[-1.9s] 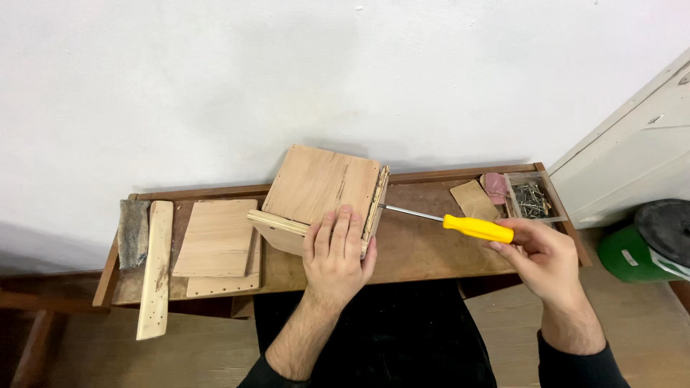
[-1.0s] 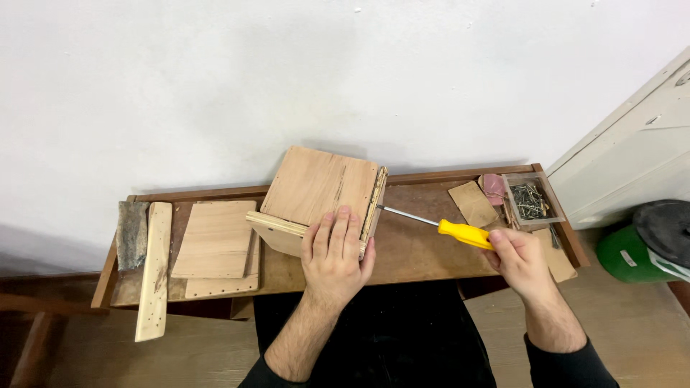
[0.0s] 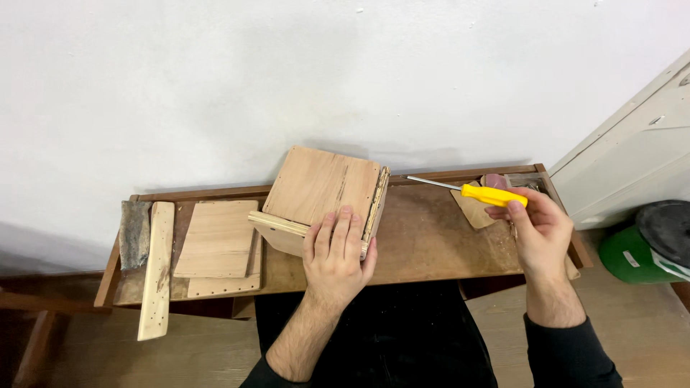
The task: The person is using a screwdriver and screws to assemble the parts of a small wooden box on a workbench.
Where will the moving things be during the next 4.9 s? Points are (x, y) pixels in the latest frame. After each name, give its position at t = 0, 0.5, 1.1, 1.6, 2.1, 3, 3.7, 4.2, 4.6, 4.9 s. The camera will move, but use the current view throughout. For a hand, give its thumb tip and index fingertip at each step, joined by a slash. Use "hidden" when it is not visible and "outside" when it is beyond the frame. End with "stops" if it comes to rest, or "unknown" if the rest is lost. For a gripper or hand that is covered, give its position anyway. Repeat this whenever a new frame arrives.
yellow-handled screwdriver: (469, 191) (456, 189) (457, 181) (454, 189) (452, 185) (450, 214) (470, 210) stops
right hand: (510, 202)/(510, 190) (504, 195)/(500, 182) (509, 189)/(507, 173) (494, 185)/(475, 188) (490, 187)/(479, 182) (457, 236)/(466, 220) (529, 209)/(528, 204) (498, 198)/(498, 188) (388, 241)/(387, 243) (377, 240)/(378, 239)

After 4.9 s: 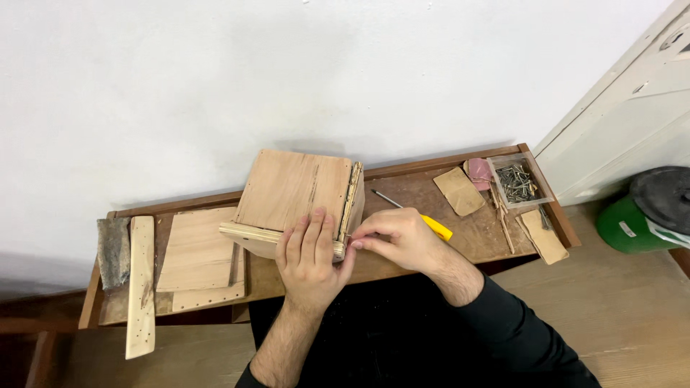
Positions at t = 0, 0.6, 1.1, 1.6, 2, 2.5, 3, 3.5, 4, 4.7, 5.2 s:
yellow-handled screwdriver: (416, 213) (416, 213) (416, 213) (416, 213) (416, 213) (422, 226) (391, 268) (406, 257) (411, 254) (416, 252) (417, 250)
right hand: (354, 242)/(354, 241) (345, 242)/(359, 229) (348, 239)/(353, 229) (347, 235)/(357, 228) (375, 235)/(382, 226) (449, 229)/(456, 216) (443, 255)/(449, 242) (459, 249)/(454, 232) (455, 252)/(450, 240) (461, 266)/(467, 246) (455, 268)/(459, 244)

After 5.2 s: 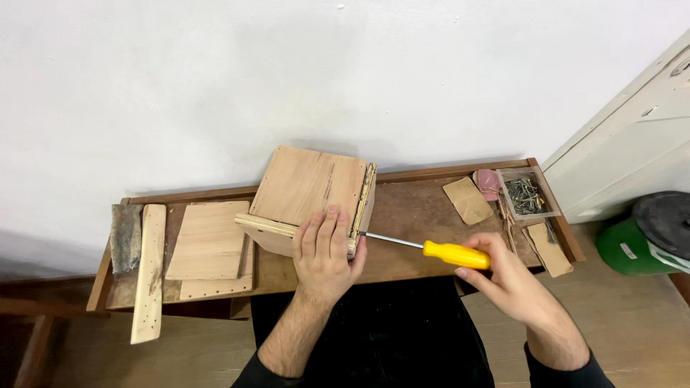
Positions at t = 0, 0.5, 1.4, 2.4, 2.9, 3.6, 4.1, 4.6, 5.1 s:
yellow-handled screwdriver: (430, 249) (451, 250) (454, 244) (431, 226) stops
partly assembled wooden box: (309, 203) (310, 203) (311, 204) (329, 225) (329, 241) (349, 226) (351, 231) (338, 230) (340, 230)
left hand: (360, 234)/(345, 213) (369, 242)/(345, 214) (376, 177)/(356, 171) (375, 248)/(359, 259) (373, 288)/(353, 295) (333, 284)/(328, 258) (319, 279)/(320, 245) (306, 272)/(310, 257) (301, 264)/(304, 254)
right hand: (463, 272)/(467, 249) (494, 244)/(484, 244) (483, 245)/(480, 240) (450, 238)/(449, 223) (386, 236)/(378, 211) (328, 267)/(323, 252) (513, 192)/(510, 188) (541, 191)/(523, 191) (529, 181)/(532, 181)

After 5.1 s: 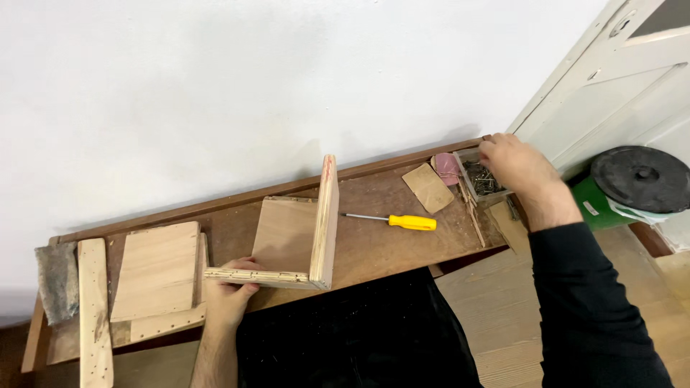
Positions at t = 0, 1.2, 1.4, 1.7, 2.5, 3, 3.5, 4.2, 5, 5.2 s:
yellow-handled screwdriver: (392, 220) (392, 220) (392, 220) (392, 220) (395, 221) (422, 264) (416, 259) (412, 252) (409, 247) (400, 248)
small metal screw: hidden (326, 264) (327, 263) (326, 264) (333, 258) (333, 258) (332, 255) (332, 249) (333, 252) (328, 247)
left hand: (255, 284)/(260, 271) (261, 284)/(259, 272) (261, 284)/(259, 273) (280, 290)/(261, 273) stops
right hand: (481, 162)/(485, 162) (324, 275)/(333, 267) (325, 271)/(331, 268) (325, 275)/(328, 262) (402, 232)/(402, 216) (432, 272)/(443, 260) (430, 266)/(438, 254) (444, 252)/(440, 245) (438, 249)/(434, 235) (433, 244)/(423, 242)

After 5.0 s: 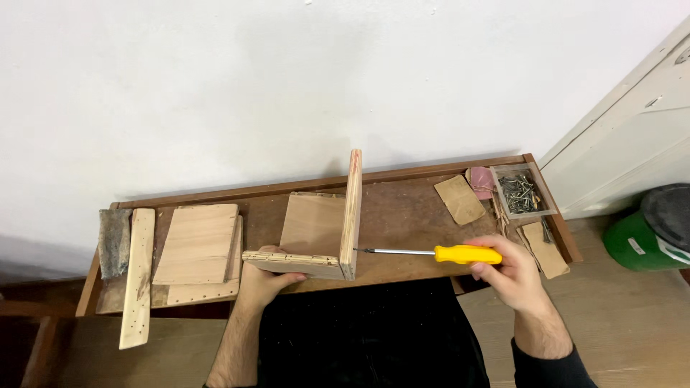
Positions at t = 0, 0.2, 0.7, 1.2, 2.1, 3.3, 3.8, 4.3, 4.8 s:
yellow-handled screwdriver: (441, 253) (431, 254) (427, 253) (412, 263) (439, 260) (440, 246) (453, 235) (454, 240) (458, 240)
small metal screw: (361, 250) (357, 245) (357, 246) (356, 245) (360, 248) (364, 243) (373, 241) stops
right hand: (471, 259)/(468, 245) (466, 254)/(456, 251) (457, 263)/(454, 251) (436, 264)/(419, 263) (463, 256)/(456, 258) (473, 250)/(467, 240) (486, 224)/(478, 231) (470, 245)/(469, 229) (482, 257)/(484, 235)

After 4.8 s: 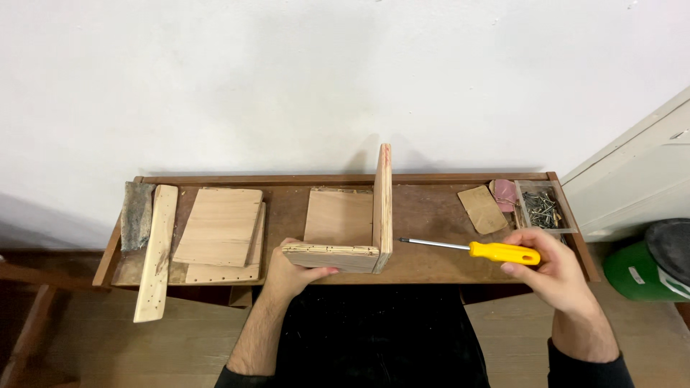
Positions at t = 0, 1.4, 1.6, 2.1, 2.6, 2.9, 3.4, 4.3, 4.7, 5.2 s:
yellow-handled screwdriver: (475, 249) (477, 231) (459, 231) stops
small metal screw: hidden hidden hidden hidden hidden hidden hidden (534, 186) (443, 212) (387, 234)
left hand: (334, 274)/(314, 253) (334, 273)/(314, 252) (334, 272)/(315, 255) (329, 271)/(310, 249) (328, 271)/(312, 251) (329, 271)/(310, 250) (328, 272)/(315, 253) (328, 271)/(310, 250) (317, 273)/(304, 255) (317, 273)/(304, 254)
right hand: (503, 267)/(507, 245) (513, 240)/(507, 233) (473, 250)/(479, 239) (514, 218)/(512, 212) (549, 201)/(537, 202) (554, 202)/(543, 205) (544, 198)/(546, 199) (539, 191)/(538, 193) (447, 215)/(446, 210) (388, 240)/(395, 238)

